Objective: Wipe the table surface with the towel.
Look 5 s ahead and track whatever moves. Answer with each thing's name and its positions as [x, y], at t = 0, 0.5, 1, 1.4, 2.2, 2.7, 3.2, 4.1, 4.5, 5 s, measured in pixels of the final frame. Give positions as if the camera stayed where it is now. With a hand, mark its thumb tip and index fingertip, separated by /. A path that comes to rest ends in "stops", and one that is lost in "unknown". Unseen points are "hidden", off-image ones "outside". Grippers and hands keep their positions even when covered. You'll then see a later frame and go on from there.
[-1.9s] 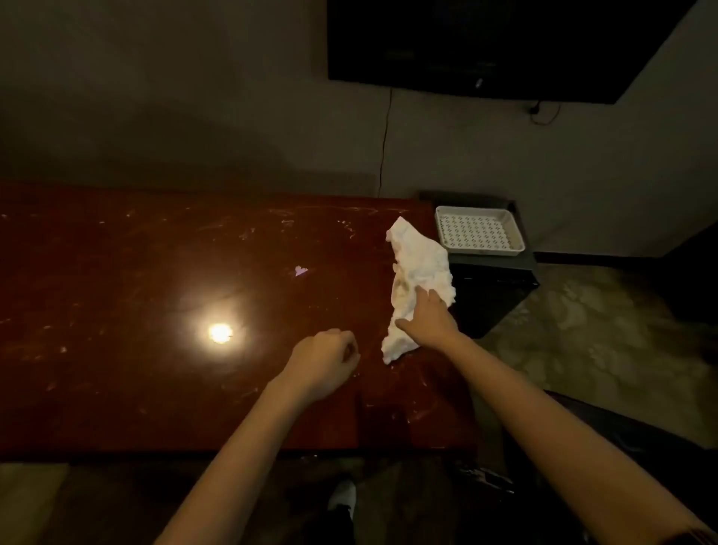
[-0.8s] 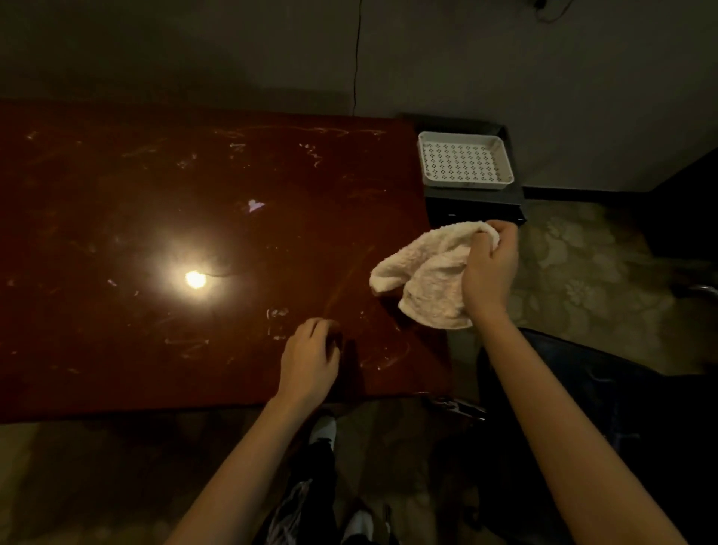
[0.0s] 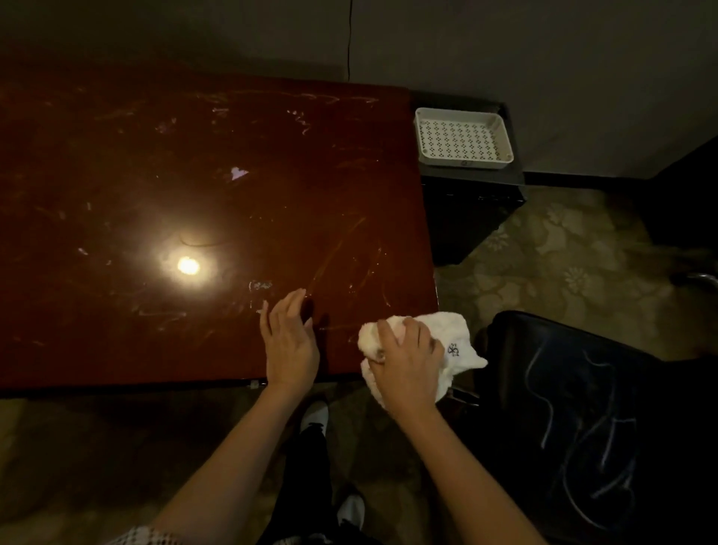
white towel: [420, 351] [415, 340] [407, 351] [378, 359] [398, 350] [408, 349] [395, 349] [392, 319] [390, 272] [389, 260]
left hand: [307, 322]/[299, 288] [308, 318]/[302, 288] [309, 319]/[306, 304] [316, 326]/[314, 304] [242, 318]/[245, 302] [238, 316]/[241, 289] [277, 315]/[257, 282] [314, 284]/[312, 266] [316, 289]/[311, 266] [313, 291]/[308, 265]
right hand: [368, 369]/[383, 330] [375, 324]/[385, 288] [369, 350]/[375, 323] [338, 350]/[348, 329] [360, 350]/[370, 330] [374, 334]/[383, 317] [358, 333]/[367, 312] [356, 322]/[366, 293] [356, 266]/[366, 246] [356, 252]/[371, 233]

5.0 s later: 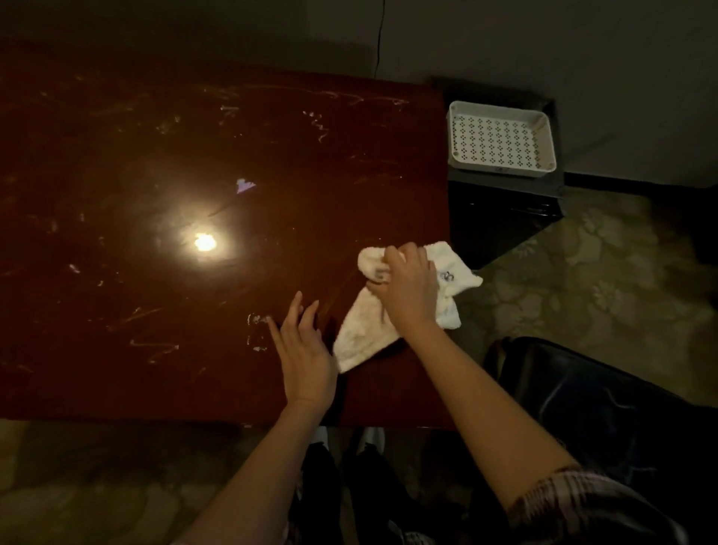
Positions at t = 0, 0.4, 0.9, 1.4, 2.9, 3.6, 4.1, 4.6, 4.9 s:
white towel: [404, 298] [400, 318] [362, 370] [351, 344] [410, 298] [415, 266] [409, 267] [392, 303] [389, 243]
left hand: [316, 331]/[312, 301] [316, 331]/[313, 300] [252, 348]/[223, 325] [251, 343]/[235, 322] [334, 295]/[343, 275] [334, 291]/[337, 292] [331, 277]/[332, 278] [319, 256]/[323, 258] [319, 261]/[324, 261]
right hand: [368, 285]/[386, 265] [361, 307]/[381, 287] [311, 355]/[334, 343] [304, 340]/[316, 317] [377, 285]/[394, 269] [380, 246]/[397, 231] [373, 256]/[389, 237] [350, 295]/[371, 272] [348, 228]/[365, 210]

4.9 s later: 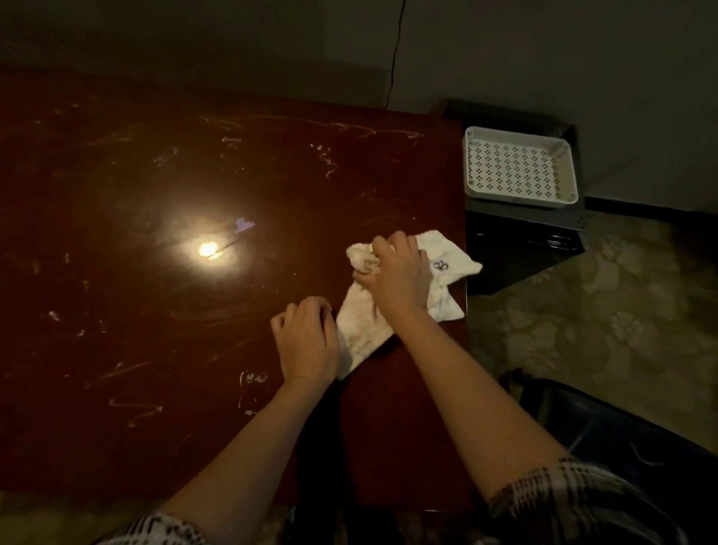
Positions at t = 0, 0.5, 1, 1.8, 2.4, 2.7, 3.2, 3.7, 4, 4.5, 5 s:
white towel: [399, 292] [404, 309] [419, 344] [437, 319] [433, 307] [434, 247] [428, 259] [405, 306] [403, 232] [395, 274] [404, 274]
left hand: [321, 312]/[327, 311] [324, 313]/[328, 312] [324, 311]/[329, 310] [370, 278]/[369, 278] [364, 281]/[366, 279] [366, 281]/[368, 280] [361, 275]/[368, 272] [333, 243]/[333, 236] [326, 241]/[325, 235] [330, 242]/[329, 238] [334, 244]/[333, 241]
right hand: [355, 273]/[374, 254] [361, 299]/[380, 277] [381, 327]/[405, 311] [406, 296]/[429, 279] [395, 287]/[417, 268] [395, 229]/[416, 214] [383, 249]/[403, 231] [366, 294]/[389, 273] [365, 215]/[384, 198] [350, 264]/[369, 237] [355, 272]/[378, 253]

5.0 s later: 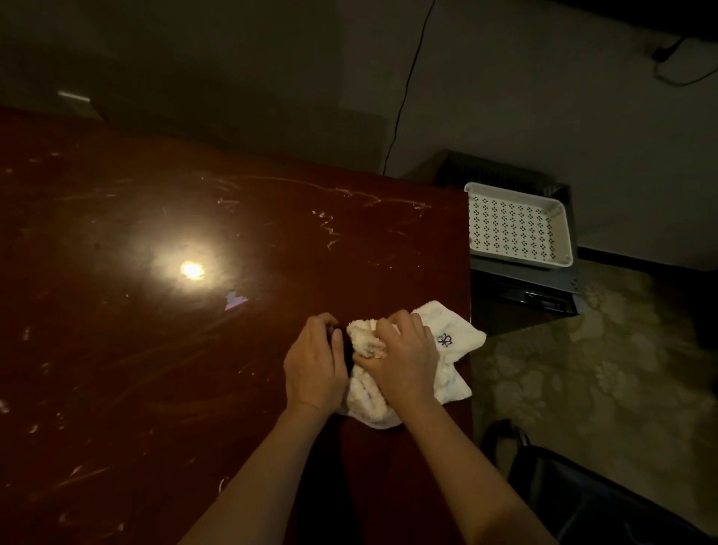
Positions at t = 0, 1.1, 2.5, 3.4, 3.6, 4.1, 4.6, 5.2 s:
white towel: [406, 364] [430, 330] [432, 311] [421, 327] [407, 289] [398, 293] [401, 268] [394, 233]
left hand: [333, 328]/[332, 323] [359, 276]/[360, 272] [371, 283]/[360, 280] [346, 286]/[344, 268] [313, 280]/[300, 257] [320, 268]/[303, 254] stops
right hand: [353, 357]/[380, 339] [395, 310]/[417, 295] [398, 289]/[423, 272] [384, 315]/[405, 297] [369, 276]/[386, 255] [357, 286]/[377, 264] [358, 261]/[375, 242] [360, 211]/[375, 193]

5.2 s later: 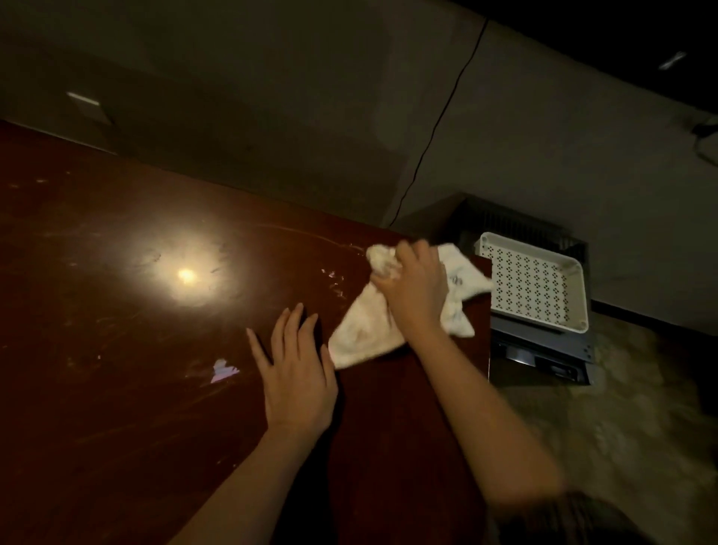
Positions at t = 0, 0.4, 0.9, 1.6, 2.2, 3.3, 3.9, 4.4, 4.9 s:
white towel: [408, 301] [400, 258] [404, 374] [346, 344] [341, 306] [331, 260] [336, 291] [314, 413] [283, 504]
left hand: [323, 344]/[311, 320] [324, 342]/[312, 316] [320, 344]/[309, 311] [254, 295]/[251, 252] [250, 308]/[248, 281] [238, 305]/[246, 277] [234, 300]/[243, 275] [212, 358]/[208, 316] [150, 469]/[148, 418]
right hand: [373, 273]/[392, 255] [374, 223]/[393, 210] [351, 357]/[378, 340] [311, 313]/[332, 295] [304, 275]/[326, 262] [294, 228]/[317, 214] [302, 255]/[324, 240] [267, 397]/[291, 368] [228, 479]/[261, 442]

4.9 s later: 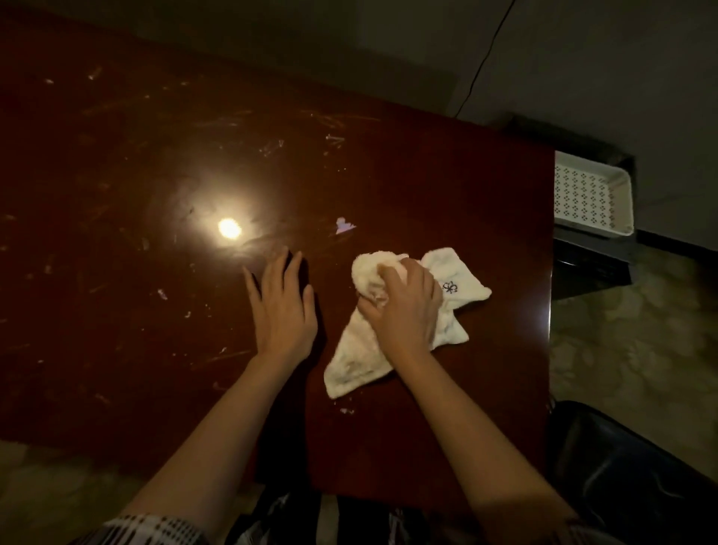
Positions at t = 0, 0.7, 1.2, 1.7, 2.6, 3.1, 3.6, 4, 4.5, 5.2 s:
white towel: [399, 315] [392, 342] [394, 312] [390, 299] [396, 318] [459, 183] [423, 200] [447, 153] [404, 268] [461, 328]
left hand: [309, 281]/[297, 253] [310, 281]/[298, 254] [314, 279]/[298, 251] [309, 277]/[300, 252] [314, 279]/[299, 255] [350, 196]/[295, 170] [363, 201]/[300, 172] [349, 190]/[301, 176] [342, 191]/[299, 178] [314, 313]/[320, 289]
right hand: [357, 299]/[379, 274] [351, 333]/[367, 299] [333, 305]/[370, 258] [354, 282]/[363, 250] [362, 321]/[367, 283] [464, 144]/[479, 130] [400, 177]/[405, 155] [430, 123]/[441, 108] [369, 263]/[375, 234] [450, 294]/[464, 273]

